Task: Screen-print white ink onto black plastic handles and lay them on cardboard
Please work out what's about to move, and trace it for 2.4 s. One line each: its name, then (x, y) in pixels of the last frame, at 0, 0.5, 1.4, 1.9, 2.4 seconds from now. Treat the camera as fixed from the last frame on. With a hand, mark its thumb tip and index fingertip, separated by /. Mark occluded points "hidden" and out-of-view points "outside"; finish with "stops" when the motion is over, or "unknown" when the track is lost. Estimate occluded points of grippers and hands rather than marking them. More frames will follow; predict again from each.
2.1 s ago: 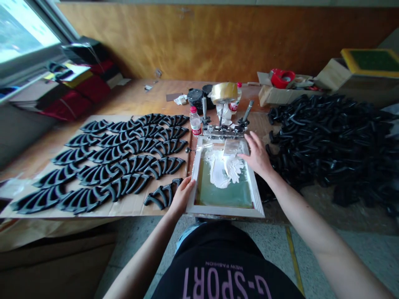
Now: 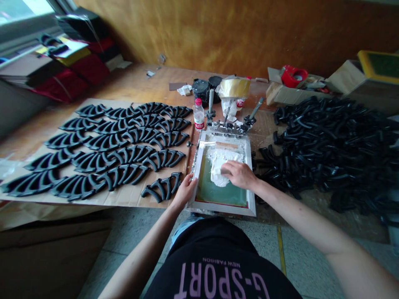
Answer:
hinged screen-printing frame: (223, 172) (249, 143) (248, 120) stops
small ink-covered squeegee: (223, 173) (231, 115) (231, 115) (231, 115) hidden
black plastic handle: hidden (227, 175) (134, 206) (131, 188) (133, 190)
cardboard sheet with rows of black handles: (109, 155) (109, 155) (109, 155) (109, 155) (97, 152)
left hand: (197, 178)/(196, 175) (184, 131)/(198, 130) (144, 202)/(152, 207) (141, 186)/(145, 194) (134, 200)/(140, 208)

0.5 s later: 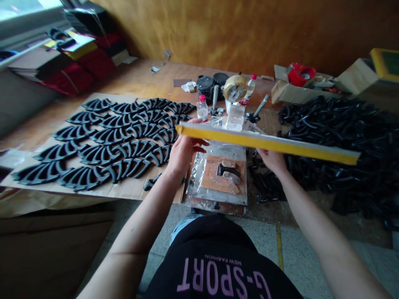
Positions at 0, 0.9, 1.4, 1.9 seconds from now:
hinged screen-printing frame: (252, 141) (252, 117) stops
black plastic handle: (229, 170) (136, 199) (134, 181) (136, 183)
cardboard sheet with rows of black handles: (109, 147) (109, 147) (109, 147) (101, 144)
left hand: (188, 125)/(202, 125) (146, 195)/(154, 200) (144, 180)/(148, 187) (137, 193)/(142, 201)

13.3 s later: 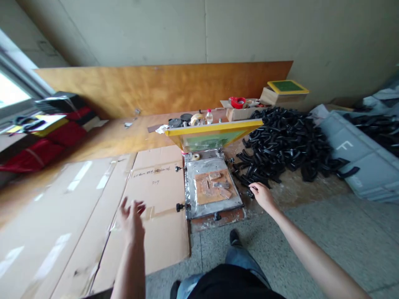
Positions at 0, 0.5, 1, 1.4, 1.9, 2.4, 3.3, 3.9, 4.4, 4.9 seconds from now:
hinged screen-printing frame: (211, 137) (205, 139) (212, 139) (213, 137) (216, 179) (214, 179) (217, 138) (212, 138) (212, 138) (216, 176)
small ink-covered squeegee: hidden hidden (207, 127) (207, 127) (207, 127) (212, 177) (204, 131) stops
black plastic handle: hidden hidden (236, 163) (214, 181) hidden hidden (216, 180) (178, 189) (167, 196) (167, 196)
black plastic handle: hidden hidden hidden hidden hidden hidden hidden (233, 170) (222, 173) hidden
left hand: (145, 189)/(141, 185) (173, 139)/(180, 146) (175, 140)/(181, 145) (175, 140)/(181, 146) (187, 181)/(187, 179) (192, 191)/(188, 188) (170, 143)/(181, 145) (187, 189)/(190, 197) (169, 169)/(171, 174) (185, 180)/(188, 181)
right hand: (252, 187)/(248, 188) (246, 177)/(245, 176) (237, 169)/(235, 169) (213, 181)/(216, 179) (230, 154)/(230, 148) (217, 180)/(216, 183) (226, 159)/(231, 161) (230, 176)/(227, 178) (229, 175)/(221, 173) unknown

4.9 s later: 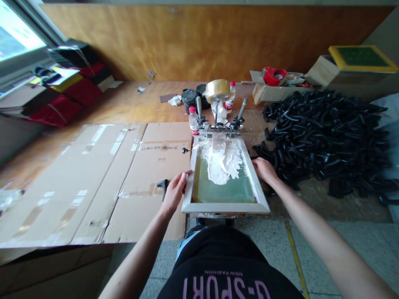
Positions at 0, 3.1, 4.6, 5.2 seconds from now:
hinged screen-printing frame: (223, 173) (223, 173) (234, 124) (230, 127)
black plastic handle: hidden hidden (224, 174) (152, 190)
left hand: (186, 174)/(191, 171) (185, 170)/(191, 169) (173, 134)/(183, 131) (159, 190)/(164, 195)

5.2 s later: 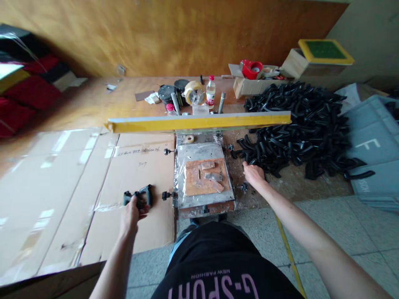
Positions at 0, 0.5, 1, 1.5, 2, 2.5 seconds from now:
hinged screen-printing frame: (199, 127) (199, 127) (205, 167) (205, 170) (205, 171) (210, 142)
small ink-covered squeegee: (200, 110) (200, 110) (200, 110) (202, 169) (206, 177) (199, 121)
black plastic handle: (129, 199) (117, 212) stops
black plastic handle: hidden (224, 165) hidden hidden hidden (210, 171)
right hand: (242, 171)/(241, 169) (228, 165)/(223, 159) (229, 160)/(226, 159) (207, 169)/(204, 171) (207, 177)/(203, 177) (226, 143)/(228, 144)

